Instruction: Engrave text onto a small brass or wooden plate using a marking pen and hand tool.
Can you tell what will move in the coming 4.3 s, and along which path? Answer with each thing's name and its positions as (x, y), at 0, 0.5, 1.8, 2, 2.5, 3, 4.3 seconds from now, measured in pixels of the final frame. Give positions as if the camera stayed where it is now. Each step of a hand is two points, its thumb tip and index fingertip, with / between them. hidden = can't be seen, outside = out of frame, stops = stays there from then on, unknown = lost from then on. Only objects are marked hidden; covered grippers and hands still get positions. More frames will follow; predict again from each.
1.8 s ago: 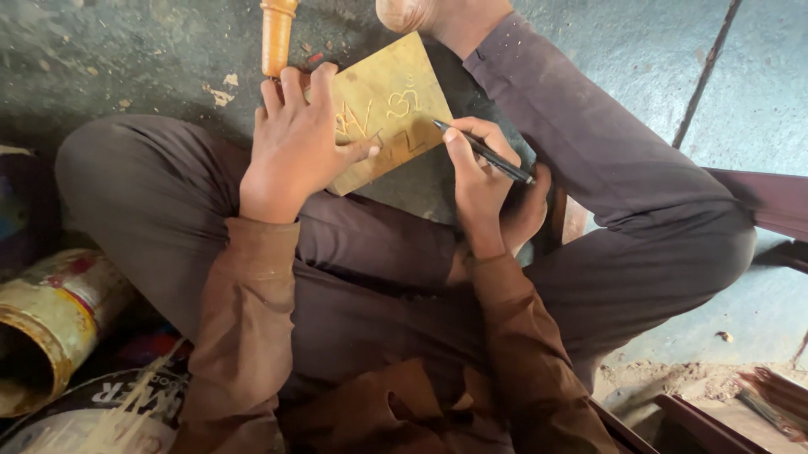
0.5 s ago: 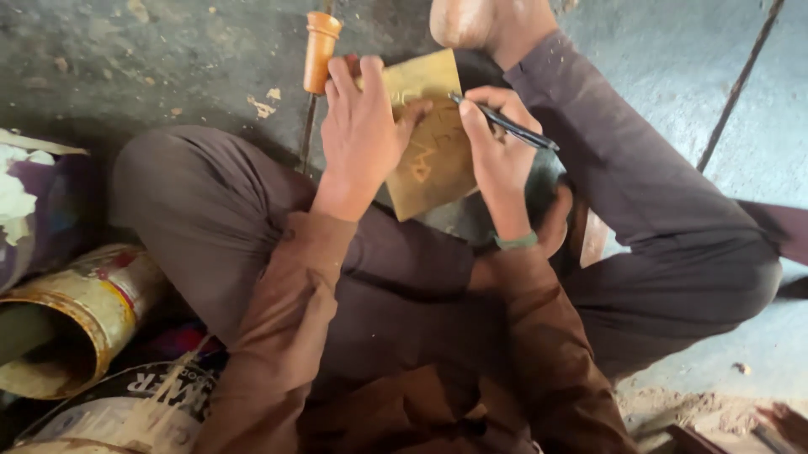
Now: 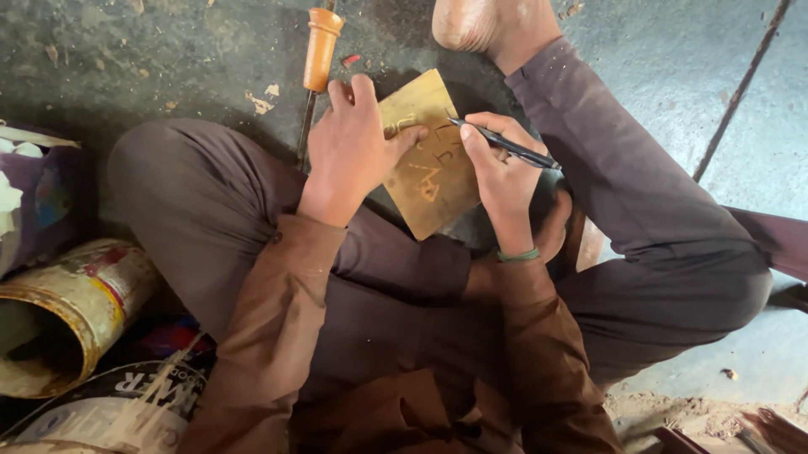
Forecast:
black marking pen: (508, 145) (509, 158) (490, 154) (503, 154) (486, 157) (478, 156) (474, 156)
right hand: (466, 127)/(470, 118) (475, 137)/(482, 129) (461, 131)/(468, 126) (476, 129)/(479, 122) (457, 131)/(462, 124) (448, 134)/(454, 127) (445, 137)/(449, 127)

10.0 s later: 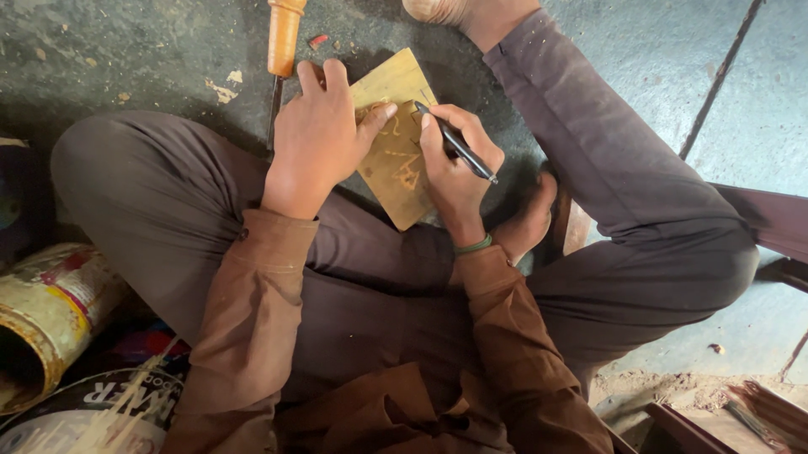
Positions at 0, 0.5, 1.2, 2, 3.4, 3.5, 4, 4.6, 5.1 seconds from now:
black marking pen: (456, 143) (454, 142) (460, 143) (473, 135) stops
right hand: (426, 120)/(434, 109) (426, 119)/(433, 110) (430, 119)/(438, 111) (439, 115)/(443, 105) (440, 119)/(445, 110) stops

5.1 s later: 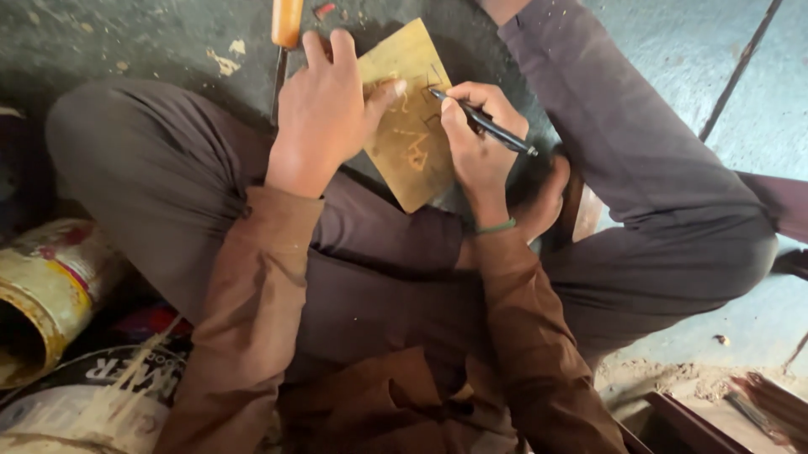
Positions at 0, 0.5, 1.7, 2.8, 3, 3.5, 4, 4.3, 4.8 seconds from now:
black marking pen: (484, 121) (486, 124) (466, 124) (480, 127) (485, 129) (487, 130) (484, 137) (484, 140) (479, 141)

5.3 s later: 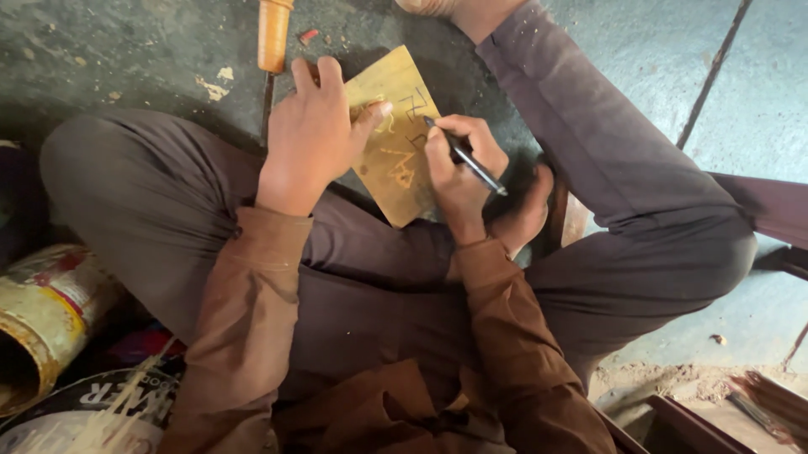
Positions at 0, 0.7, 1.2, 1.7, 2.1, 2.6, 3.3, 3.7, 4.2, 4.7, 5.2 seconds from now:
rectangular brass plate: (399, 136) (400, 137) (400, 135) (399, 136) (401, 132) (349, 125) (357, 119) (357, 121) (360, 121) stops
black marking pen: (466, 156) (471, 157) (463, 148) (463, 151) (480, 148) (414, 195) (462, 180) (461, 174) (449, 177) (468, 179) (458, 184)
left hand: (387, 109)/(330, 78) (386, 109)/(329, 78) (385, 108)/(331, 77) (386, 108)/(330, 75) (385, 107)/(331, 75) (376, 104)/(347, 50) (377, 111)/(351, 55) (379, 113)/(351, 59) stops
right hand: (439, 128)/(446, 122) (442, 126)/(446, 121) (434, 127)/(437, 118) (433, 126)/(438, 119) (445, 125)/(449, 119) (391, 181)/(384, 174) (429, 166)/(439, 153) (419, 154)/(429, 146) (412, 157)/(422, 148) (430, 154)/(439, 144) (420, 160)/(430, 151)

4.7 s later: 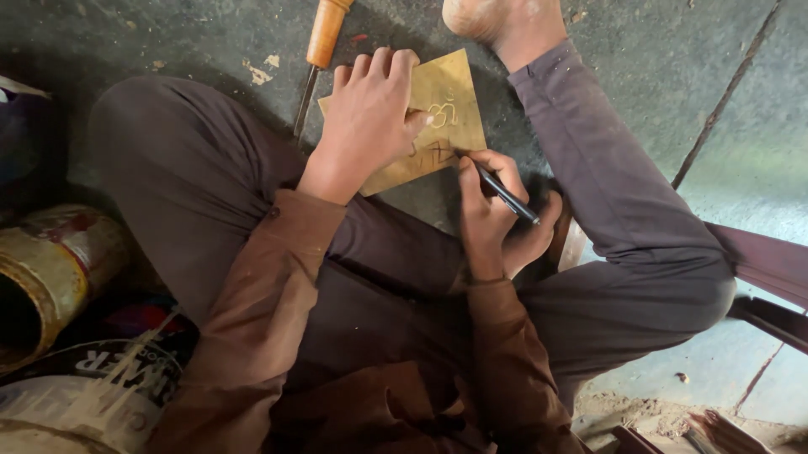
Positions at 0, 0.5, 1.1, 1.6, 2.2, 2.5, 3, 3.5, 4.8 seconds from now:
rectangular brass plate: (404, 122) (406, 123) (405, 123) (407, 122) (406, 120) (406, 120) (406, 119) (395, 122) (385, 124)
black marking pen: (497, 188) (487, 192) (487, 192) (490, 192) (486, 190) (482, 191) (489, 191) (486, 160) (446, 121)
left hand: (424, 118)/(408, 67) (424, 117)/(411, 66) (423, 119)/(410, 68) (425, 118)/(410, 64) (426, 118)/(409, 64) (426, 118)/(409, 65) (428, 117)/(410, 61) (379, 126)/(359, 75) (365, 132)/(353, 75)
right hand: (464, 161)/(474, 153) (455, 165)/(465, 158) (455, 162)/(466, 156) (453, 165)/(461, 157) (451, 163)/(457, 155) (446, 165)/(453, 158) (460, 162)/(466, 156) (455, 133)/(463, 122) (406, 98)/(414, 87)

